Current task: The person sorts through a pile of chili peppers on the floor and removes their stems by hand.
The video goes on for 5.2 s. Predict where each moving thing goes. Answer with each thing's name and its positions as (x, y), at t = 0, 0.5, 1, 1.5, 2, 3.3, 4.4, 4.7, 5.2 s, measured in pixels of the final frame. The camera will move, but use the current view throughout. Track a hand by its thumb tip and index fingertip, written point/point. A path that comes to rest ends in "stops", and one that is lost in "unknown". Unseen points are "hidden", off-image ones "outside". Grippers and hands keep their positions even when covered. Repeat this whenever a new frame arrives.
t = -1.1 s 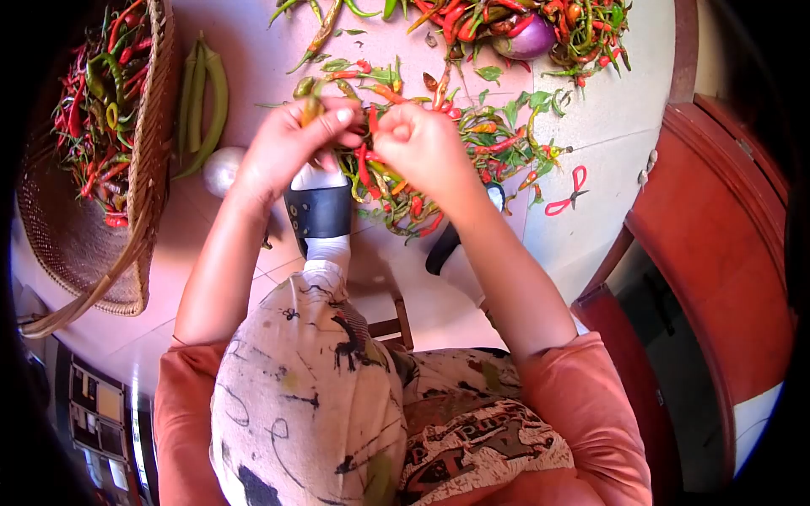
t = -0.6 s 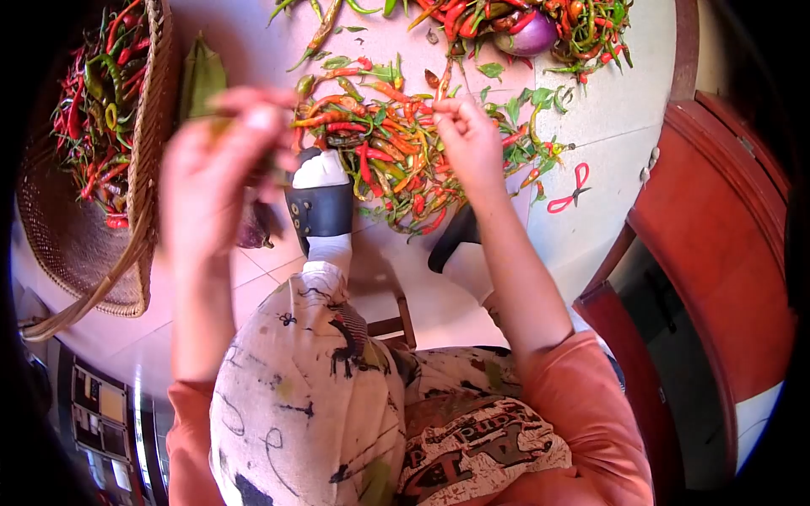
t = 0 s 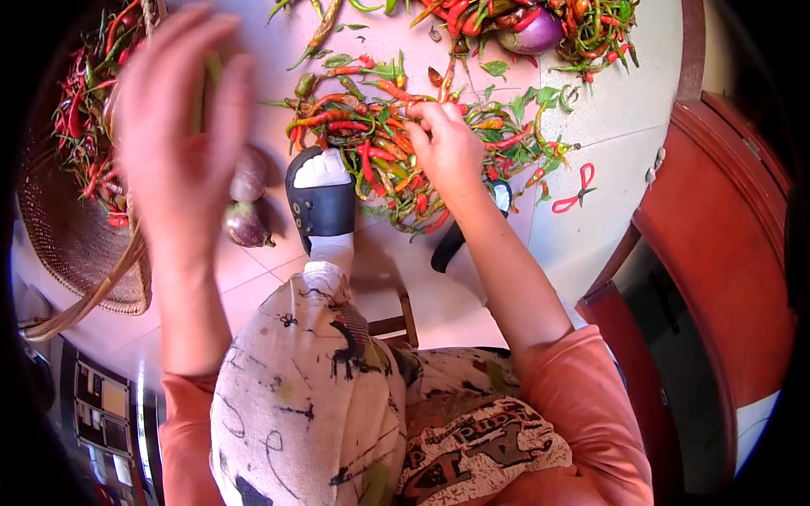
purple eggplant: (532, 32) (532, 32) (532, 32) (532, 32) (527, 33) (198, 209) stops
small yellow-green chili: hidden (416, 109) (398, 108) (379, 103) hidden hidden hidden hidden hidden
thick orange-red chili: hidden hidden hidden hidden hidden (401, 64) (428, 63) (413, 97) (370, 110)
small red chili: hidden hidden hidden hidden hidden hidden (506, 92) (432, 112) (406, 116)
dark curled chili: hidden hidden hidden hidden hidden hidden hidden (485, 79) (468, 82)
left hand: (233, 62)/(231, 18) (368, 112)/(374, 100) (380, 101)/(390, 109) (370, 90)/(379, 101) (68, 151)/(132, 48) (212, 219)/(177, 205) (427, 75)/(424, 77) (406, 52)/(444, 71) (393, 71)/(394, 82)
right hand: (411, 128)/(420, 115) (425, 114)/(415, 119) (414, 113)/(395, 125) (490, 87)/(498, 67) (542, 10)/(536, 25) (473, 55)/(474, 48) (503, 113)/(495, 89) (458, 127)/(454, 113) (458, 107)/(468, 89)

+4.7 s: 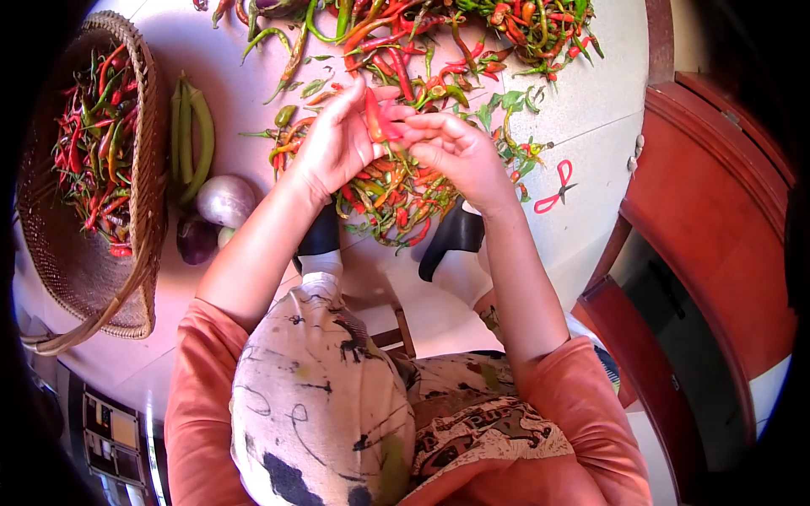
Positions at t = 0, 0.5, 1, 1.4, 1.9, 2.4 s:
thick orange-red chili: (375, 119) (339, 134) (343, 139) (347, 143) (344, 152) (333, 152)
small red chili: (391, 130) (369, 137) (348, 144) (332, 149) hidden hidden
dark curled chili: (435, 94) (430, 97) (436, 139) (366, 142) (362, 147) hidden
long red chili: (402, 76) (402, 76) (402, 76) (402, 76) (399, 94) (342, 126)
left hand: (362, 78)/(400, 91) (355, 97)/(357, 106) (376, 120)/(390, 125) (354, 106)/(389, 110) (369, 114)/(386, 116) (354, 114)/(361, 121)
right hand: (414, 142)/(411, 129) (424, 122)/(433, 103) (448, 135)/(448, 131) (415, 81)/(419, 71) (410, 124)/(414, 111) (400, 57)/(418, 61)

